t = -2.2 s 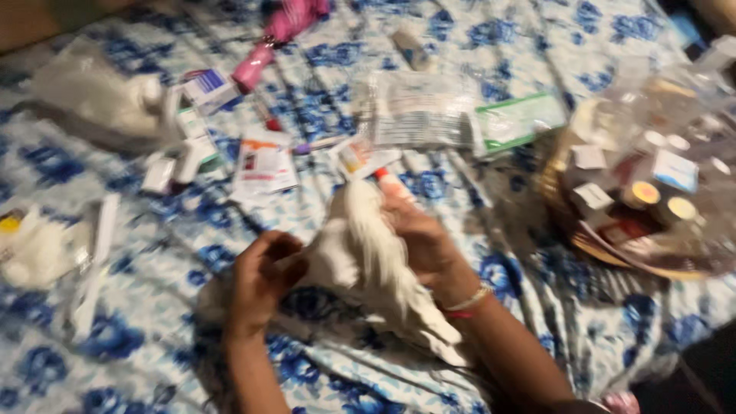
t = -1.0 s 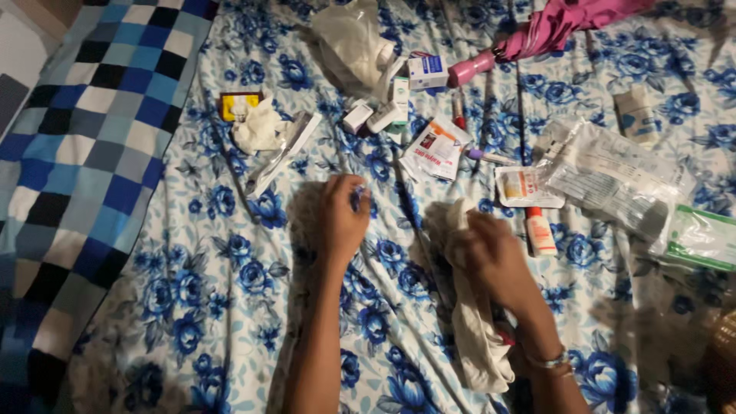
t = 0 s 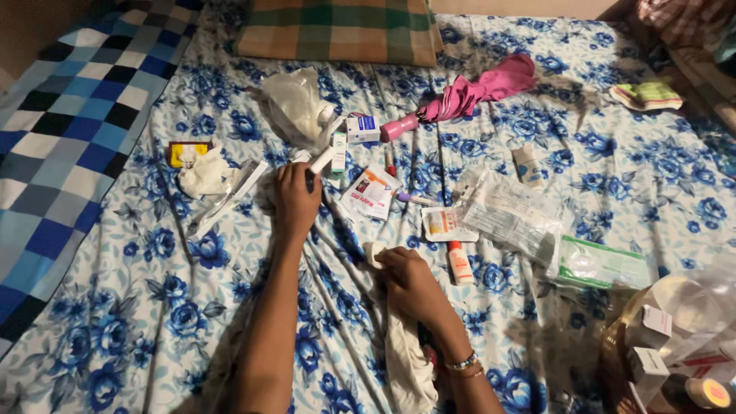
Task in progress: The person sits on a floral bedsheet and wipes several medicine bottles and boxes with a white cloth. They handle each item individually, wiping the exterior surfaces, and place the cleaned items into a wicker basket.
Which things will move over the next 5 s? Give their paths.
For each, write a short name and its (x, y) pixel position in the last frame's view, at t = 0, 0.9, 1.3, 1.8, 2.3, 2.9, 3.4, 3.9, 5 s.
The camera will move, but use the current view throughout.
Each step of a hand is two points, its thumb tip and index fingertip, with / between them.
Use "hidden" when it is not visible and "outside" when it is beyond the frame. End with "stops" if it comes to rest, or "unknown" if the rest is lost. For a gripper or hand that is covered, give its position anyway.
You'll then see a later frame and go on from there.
white cloth: (405, 345) (393, 346) (396, 346) (383, 353) (378, 351) (379, 337) (382, 340) (382, 342) (377, 333)
small white bottle with black cap: (321, 161) (351, 270) (354, 283) hidden hidden hidden hidden (353, 250) (357, 237)
left hand: (317, 174)/(308, 166) (342, 237)/(350, 238) (346, 238)/(355, 247) (347, 232)/(369, 242) (348, 232)/(368, 235) (342, 229)/(380, 241) (350, 229)/(376, 239) (340, 225)/(358, 219) (343, 229)/(356, 225)
right hand: (387, 277)/(375, 261) (371, 268)/(375, 238) (366, 273)/(373, 250) (353, 292)/(355, 275) (357, 289)/(351, 256) (368, 295)/(366, 250) (363, 291)/(353, 276) (360, 279)/(365, 269) (376, 269)/(378, 253)

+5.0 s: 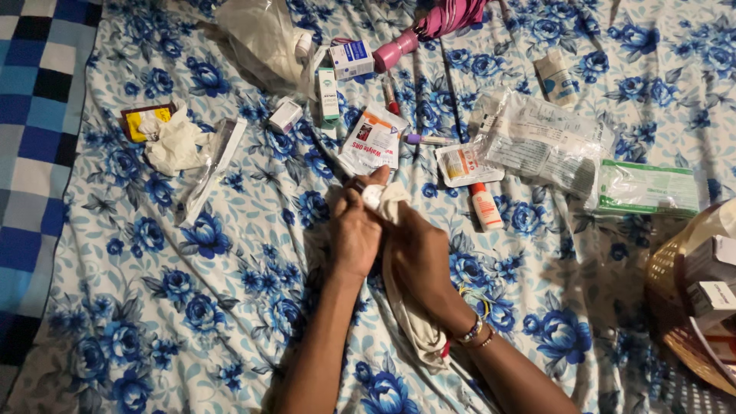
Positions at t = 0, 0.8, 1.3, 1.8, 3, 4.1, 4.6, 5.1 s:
small white bottle with black cap: (373, 197) (391, 198) (391, 199) (391, 199) hidden (410, 209) (411, 217) (418, 198)
left hand: (355, 191)/(370, 183) (385, 198)/(387, 187) (371, 198)/(373, 177) (373, 194)/(386, 186) (354, 183)/(394, 171) (411, 213)/(424, 191) (403, 205)/(422, 193) (417, 207)/(425, 182)
right hand: (398, 232)/(398, 213) (418, 216)/(423, 204) (395, 247)/(384, 199) (399, 227)/(402, 207) (394, 248)/(387, 217) (409, 235)/(408, 198) (401, 228)/(416, 210) (428, 197)/(425, 223)

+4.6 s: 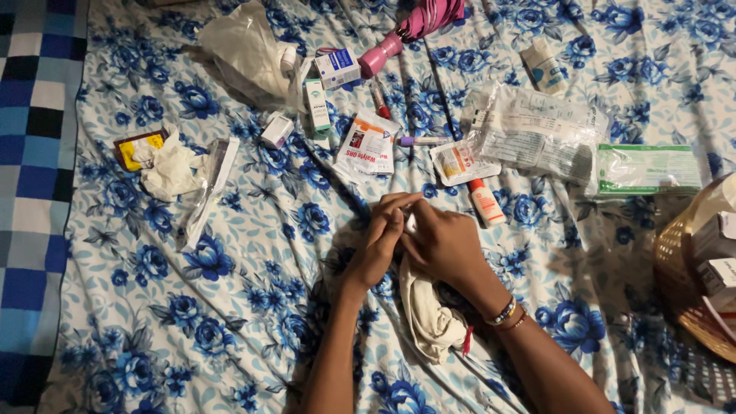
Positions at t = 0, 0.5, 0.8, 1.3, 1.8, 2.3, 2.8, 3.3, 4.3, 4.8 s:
white cloth: (425, 308) (427, 309) (429, 305) (426, 309) (426, 307) (417, 307) (414, 300) (427, 303) (414, 301) (410, 291)
small white bottle with black cap: (409, 221) (415, 202) (417, 200) (417, 193) (378, 218) (384, 212) (391, 206) (407, 209) (457, 256) outside
left hand: (400, 210)/(418, 196) (413, 212)/(419, 186) (527, 388)/(543, 350) outside/(596, 408) outside outside (512, 390)/(531, 377) (397, 213)/(408, 214) (430, 252)/(433, 238) (413, 243)/(417, 230)
right hand: (401, 233)/(414, 214) (425, 200)/(425, 225) (416, 206)/(419, 198) (412, 211)/(416, 211) (401, 220)/(404, 202) (371, 245)/(359, 211) (392, 212)/(409, 214) (426, 211)/(430, 232) (463, 298)/(461, 260) outside

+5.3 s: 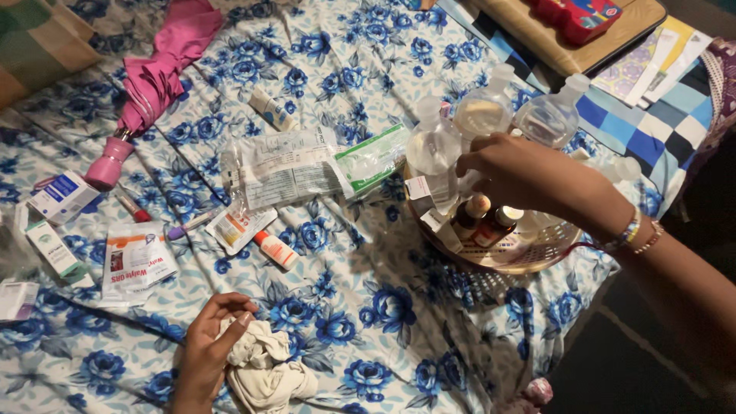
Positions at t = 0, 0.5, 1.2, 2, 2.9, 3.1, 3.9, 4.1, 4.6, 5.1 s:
white cloth: (265, 366) (266, 370) (263, 370) (270, 369) (270, 336) (241, 359) (272, 325) (270, 330) (276, 324) (269, 362)
small white bottle with black cap: (466, 184) (444, 199) hidden hidden hidden hidden hidden hidden hidden hidden
small bottle with red cap: (276, 248) (276, 248) (276, 248) (276, 248) (271, 236) (220, 273) (222, 392) (217, 381) (258, 331) (241, 317)
left hand: (248, 318)/(246, 302) (248, 318)/(247, 302) (248, 317)/(246, 300) (248, 313)/(246, 299) (199, 323)/(187, 302) (165, 344)/(154, 313) (216, 392)/(183, 378) (215, 381)/(190, 361) (261, 348)/(252, 326) (250, 316)/(247, 307)
right hand: (474, 189)/(460, 176) (443, 209)/(446, 185) (470, 181)/(473, 182) (429, 192)/(444, 147) (270, 246)/(272, 231) (222, 291)/(224, 266) (251, 258)/(241, 259) (249, 253)/(248, 246) (252, 250)/(248, 242) (233, 313)/(194, 312)

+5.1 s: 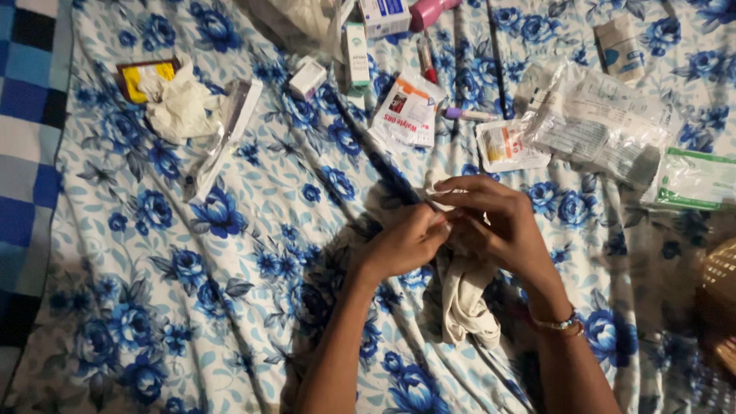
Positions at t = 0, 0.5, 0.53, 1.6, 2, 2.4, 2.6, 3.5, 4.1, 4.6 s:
white cloth: (466, 282) (464, 274) (465, 274) (460, 291) (460, 298) (457, 293) (459, 278) (458, 298) (453, 299) (451, 300)
small bottle with red cap: (457, 224) (456, 202) (458, 200) (423, 171) (430, 174) (420, 178) (427, 192) (417, 183) (386, 176) (388, 180)
left hand: (447, 226)/(445, 216) (447, 217)/(455, 194) (449, 216)/(455, 194) (409, 176)/(434, 159) (410, 175)/(448, 175) (402, 169)/(419, 177) (413, 174)/(434, 174) (401, 168)/(439, 167) (363, 159)/(394, 155) (365, 164)/(401, 164)
right hand: (467, 218)/(445, 192) (481, 172)/(476, 184) (488, 168)/(479, 182) (433, 226)/(419, 202) (433, 218)/(426, 197) (438, 225)/(426, 203) (463, 198)/(450, 172) (431, 232)/(419, 211) (413, 232)/(399, 206) (402, 240)/(391, 216)

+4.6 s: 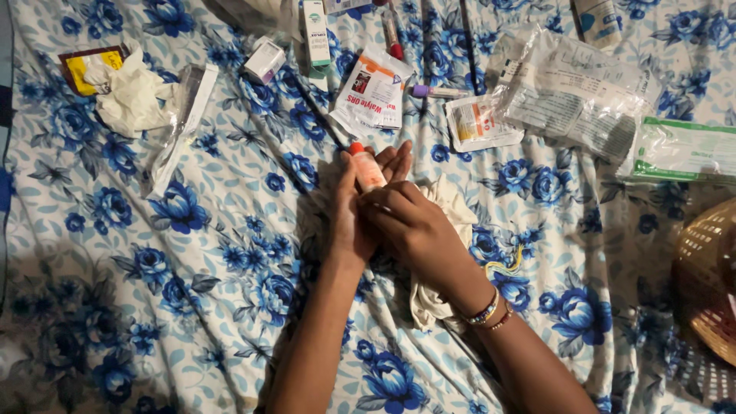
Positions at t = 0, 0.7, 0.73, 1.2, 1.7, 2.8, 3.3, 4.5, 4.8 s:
white cloth: (432, 287) (432, 291) (431, 290) (435, 293) (438, 270) (434, 273) (466, 289) stops
small bottle with red cap: (366, 168) (379, 178) (382, 179) (383, 172) (406, 178) hidden (375, 153) outside hidden
left hand: (341, 152)/(379, 150) (361, 156)/(405, 159) (365, 156)/(406, 158) (363, 155)/(403, 157) (394, 165)/(410, 171) (396, 169)/(409, 184) (349, 160)/(362, 155) (421, 165)/(409, 158) (420, 169)/(414, 168)
right hand: (379, 229)/(365, 205) (404, 183)/(405, 173) (407, 182)/(407, 170) (404, 204)/(393, 187) (427, 186)/(423, 174) (421, 192)/(411, 161) (412, 196)/(412, 163) outside outside

